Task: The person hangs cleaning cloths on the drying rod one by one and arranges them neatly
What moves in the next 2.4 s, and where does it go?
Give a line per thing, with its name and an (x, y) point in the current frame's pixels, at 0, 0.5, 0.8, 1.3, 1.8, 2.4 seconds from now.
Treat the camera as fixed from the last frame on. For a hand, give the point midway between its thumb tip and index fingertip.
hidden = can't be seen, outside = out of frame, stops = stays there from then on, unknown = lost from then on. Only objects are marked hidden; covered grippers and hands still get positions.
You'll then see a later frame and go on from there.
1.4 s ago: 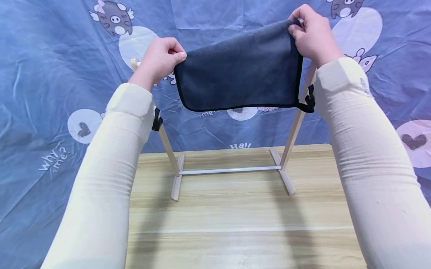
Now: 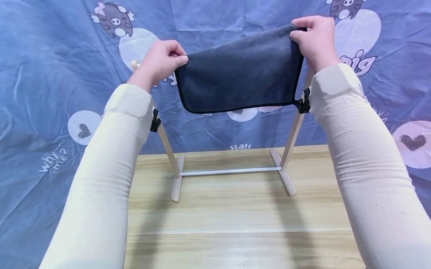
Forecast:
dark grey cleaning cloth: (240, 75) (240, 75) (237, 83) stops
right hand: (298, 25) (300, 24) (294, 29) (285, 52) (288, 45) (290, 45)

